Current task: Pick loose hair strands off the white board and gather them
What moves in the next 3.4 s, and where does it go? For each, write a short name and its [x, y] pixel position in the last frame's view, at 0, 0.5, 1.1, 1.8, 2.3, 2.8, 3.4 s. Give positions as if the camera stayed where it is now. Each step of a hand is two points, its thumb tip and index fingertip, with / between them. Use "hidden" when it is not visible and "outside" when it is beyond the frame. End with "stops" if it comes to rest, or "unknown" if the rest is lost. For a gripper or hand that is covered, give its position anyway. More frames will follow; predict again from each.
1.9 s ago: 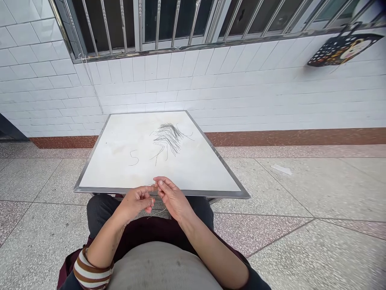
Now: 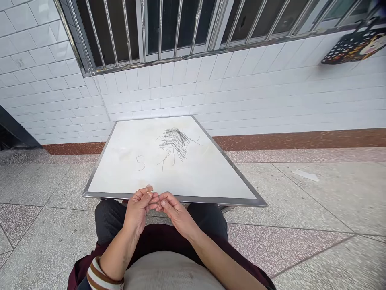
thin hair strand: [154, 199] [162, 201] [161, 197] [157, 206] [154, 203] [155, 194] [159, 217]
left hand: [153, 191]/[152, 189] [161, 199]/[158, 189] [158, 194]/[153, 181] [159, 198]/[155, 186] [169, 213]/[166, 208] [155, 194]/[157, 193] [159, 200]/[161, 213]
right hand: [162, 200]/[159, 202] [163, 198]/[163, 201] [164, 199]/[163, 199] [160, 209]/[158, 210] [157, 194]/[152, 195] [161, 189]/[155, 190] [161, 195]/[157, 201]

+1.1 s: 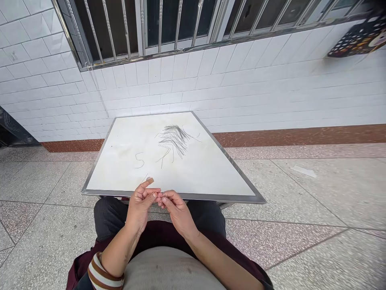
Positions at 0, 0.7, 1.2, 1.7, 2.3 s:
thin hair strand: [160, 196] [156, 204] [153, 202] [154, 192] [158, 216]
left hand: [157, 192]/[152, 180] [158, 196]/[154, 185] [168, 212]/[165, 206] [154, 192]/[156, 191] [158, 199]/[160, 211]
right hand: [163, 198]/[162, 198] [159, 208]/[156, 208] [156, 193]/[151, 194] [160, 188]/[154, 188] [160, 194]/[156, 200]

